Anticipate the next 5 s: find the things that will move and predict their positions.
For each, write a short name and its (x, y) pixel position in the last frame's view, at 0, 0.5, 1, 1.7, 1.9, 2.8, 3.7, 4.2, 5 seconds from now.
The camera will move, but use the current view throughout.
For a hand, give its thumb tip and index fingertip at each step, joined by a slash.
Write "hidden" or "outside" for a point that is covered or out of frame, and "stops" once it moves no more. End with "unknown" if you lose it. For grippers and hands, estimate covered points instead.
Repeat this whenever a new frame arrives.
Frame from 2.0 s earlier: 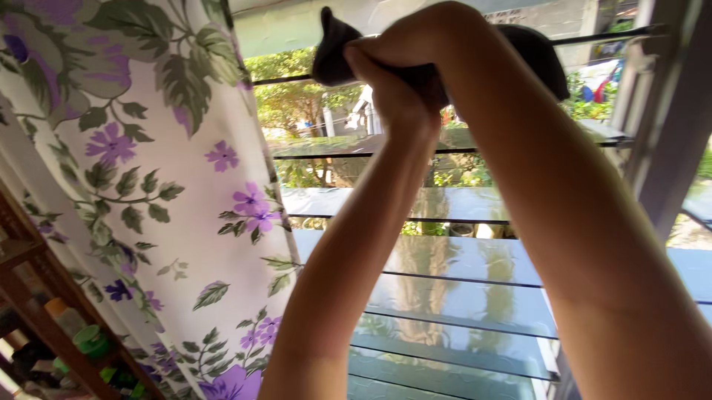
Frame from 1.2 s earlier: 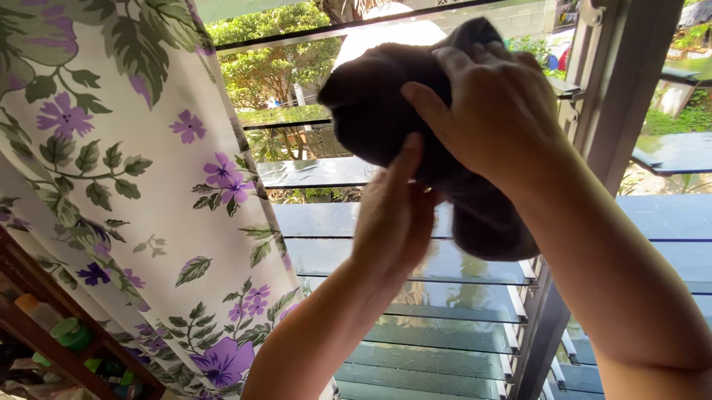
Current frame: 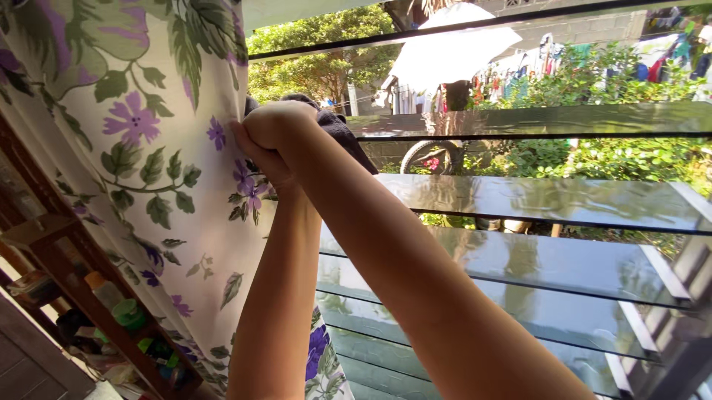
dark gray cleaning cloth: (317, 124) (449, 132) (564, 125) (297, 117) (285, 115) (570, 153) (491, 215) (299, 184) (440, 201)
left hand: (239, 134)/(267, 108) (426, 124)/(452, 96) (496, 97)/(568, 88) (220, 122)/(257, 106) (218, 123)/(253, 106) (532, 160)/(591, 148) (412, 206)/(447, 183) (232, 189)/(259, 172) (367, 215)/(410, 185)
right hand: (217, 137)/(241, 135) (404, 126)/(409, 124) (486, 116)/(512, 114) (208, 133)/(239, 140) (233, 141)/(261, 148) (541, 135)/(576, 112) (420, 196)/(426, 185) (235, 188)/(257, 184) (387, 206)/(391, 207)

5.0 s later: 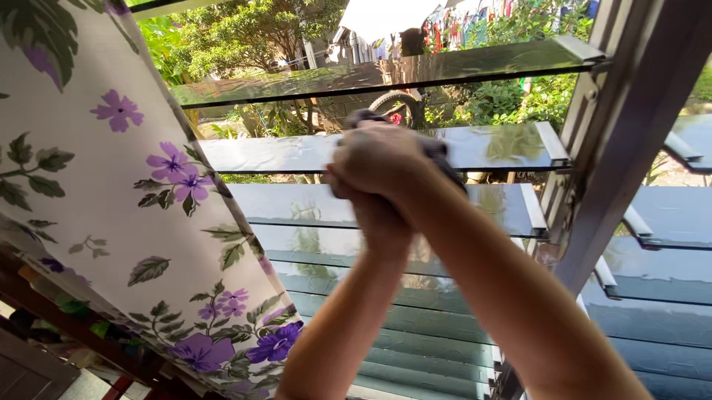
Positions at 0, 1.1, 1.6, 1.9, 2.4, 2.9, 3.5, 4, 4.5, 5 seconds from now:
dark gray cleaning cloth: (400, 153) (228, 158) (257, 158) (376, 159) (543, 207) (482, 242) (315, 221) (227, 215) (355, 230) (493, 250)
left hand: (326, 177)/(368, 140) (145, 162)/(187, 140) (191, 172)/(227, 139) (309, 177)/(344, 140) (499, 232)/(537, 217) (447, 232)/(459, 214) (252, 224)/(279, 203) (160, 227)/(186, 202) (300, 238)/(321, 218) (445, 237)/(492, 225)
right hand: (344, 164)/(350, 165) (149, 160)/(193, 137) (197, 174)/(213, 159) (322, 168)/(332, 169) (522, 189)/(522, 155) (448, 210)/(465, 176) (266, 220)/(286, 214) (168, 220)/(193, 201) (305, 231)/(323, 216) (462, 224)/(465, 203)

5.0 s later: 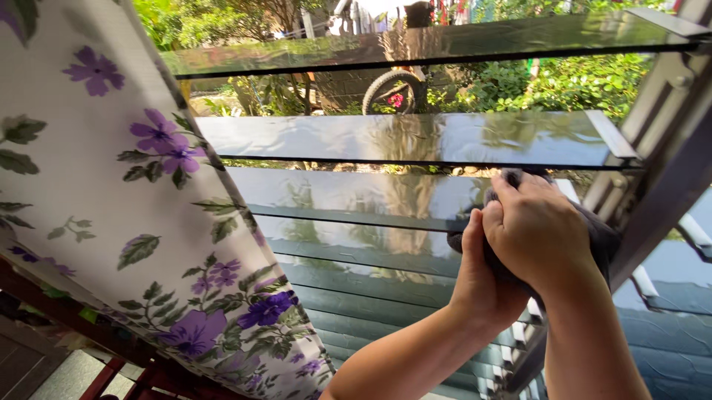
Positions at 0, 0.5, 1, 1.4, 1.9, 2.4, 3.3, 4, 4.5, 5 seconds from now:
dark gray cleaning cloth: (523, 231) (323, 197) (254, 180) (406, 210) (531, 259) (454, 271) (277, 228) (370, 248) (475, 276) (310, 234)
left hand: (472, 215)/(523, 206) (261, 190)/(290, 177) (192, 192)/(222, 171) (352, 199)/(379, 183) (484, 270)/(521, 260) (434, 270)/(444, 256) (226, 218)/(248, 210) (327, 240)/(351, 232) (435, 258)/(468, 249) (263, 222)/(280, 218)
right hand: (493, 202)/(497, 181) (261, 188)/(301, 167) (192, 189)/(221, 180) (367, 191)/(378, 180) (514, 257)/(523, 211) (448, 253)/(474, 224) (238, 219)/(252, 218) (341, 236)/(351, 236) (451, 252)/(459, 246) (270, 229)/(283, 234)

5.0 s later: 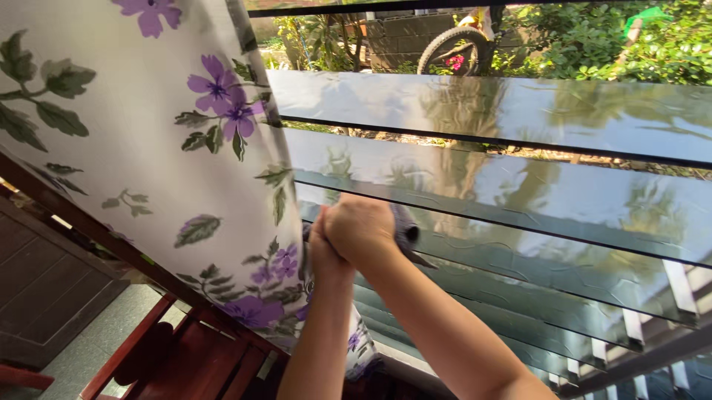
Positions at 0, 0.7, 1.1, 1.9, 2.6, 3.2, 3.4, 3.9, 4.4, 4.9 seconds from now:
dark gray cleaning cloth: (373, 228) (391, 232) (541, 282) (501, 317) (343, 249) (371, 256) (434, 281) (528, 315) (378, 270) (321, 237)
left hand: (322, 208)/(342, 206) (339, 222)/(363, 205) (489, 254)/(532, 252) (480, 298)/(491, 290) (315, 232)/(332, 229) (330, 246)/(348, 242) (397, 263)/(417, 261) (494, 292)/(522, 289) (347, 245)/(358, 244) (286, 238)/(300, 235)
right hand: (333, 218)/(344, 223) (349, 225)/(358, 228) (511, 254)/(517, 237) (494, 297)/(517, 274) (324, 239)/(335, 241) (339, 252)/(348, 251) (412, 265)/(418, 256) (515, 294)/(526, 274) (355, 248)/(365, 236) (292, 231)/(306, 225)

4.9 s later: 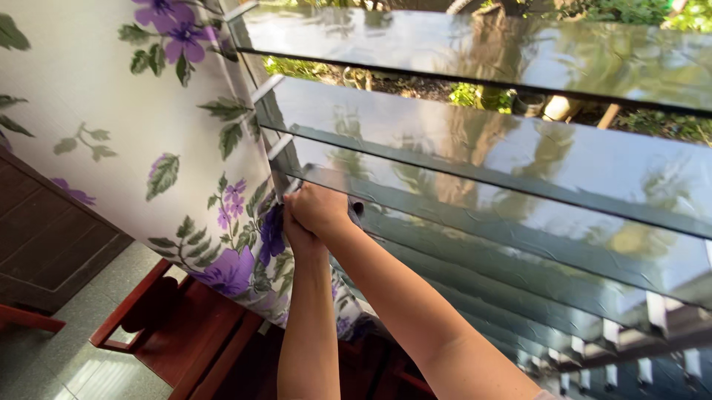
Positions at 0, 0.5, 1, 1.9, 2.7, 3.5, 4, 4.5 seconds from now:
dark gray cleaning cloth: (325, 203) (481, 268) (550, 343) (439, 279) (357, 249) (474, 296) (327, 232) (333, 240)
left hand: (288, 202)/(304, 200) (445, 242)/(479, 233) (502, 342)/(528, 334) (414, 254)/(432, 252) (324, 226)/(349, 221) (455, 269)/(472, 272) (307, 214)/(315, 223) (305, 231)/(331, 225)
right hand: (294, 195)/(309, 190) (465, 243)/(471, 240) (540, 355)/(568, 313) (425, 251)/(444, 221) (346, 224)/(349, 204) (478, 284)/(501, 259) (318, 222)/(342, 197) (318, 230)/(337, 202)

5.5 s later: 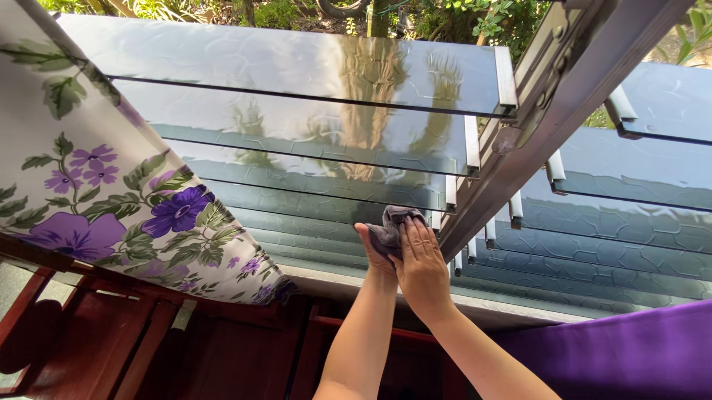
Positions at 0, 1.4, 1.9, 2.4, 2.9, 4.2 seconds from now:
dark gray cleaning cloth: (397, 231) (204, 205) (341, 229) (405, 259) (392, 245) (247, 225)
left hand: (358, 229)/(400, 218) (175, 210)/(203, 189) (308, 215)/(344, 204) (389, 253)/(409, 251) (381, 230)/(393, 225) (222, 224)/(243, 214)
right hand: (393, 254)/(404, 225) (189, 190)/(195, 162) (330, 215)/(347, 205) (406, 257)/(411, 235) (389, 227)/(405, 205) (232, 211)/(243, 195)

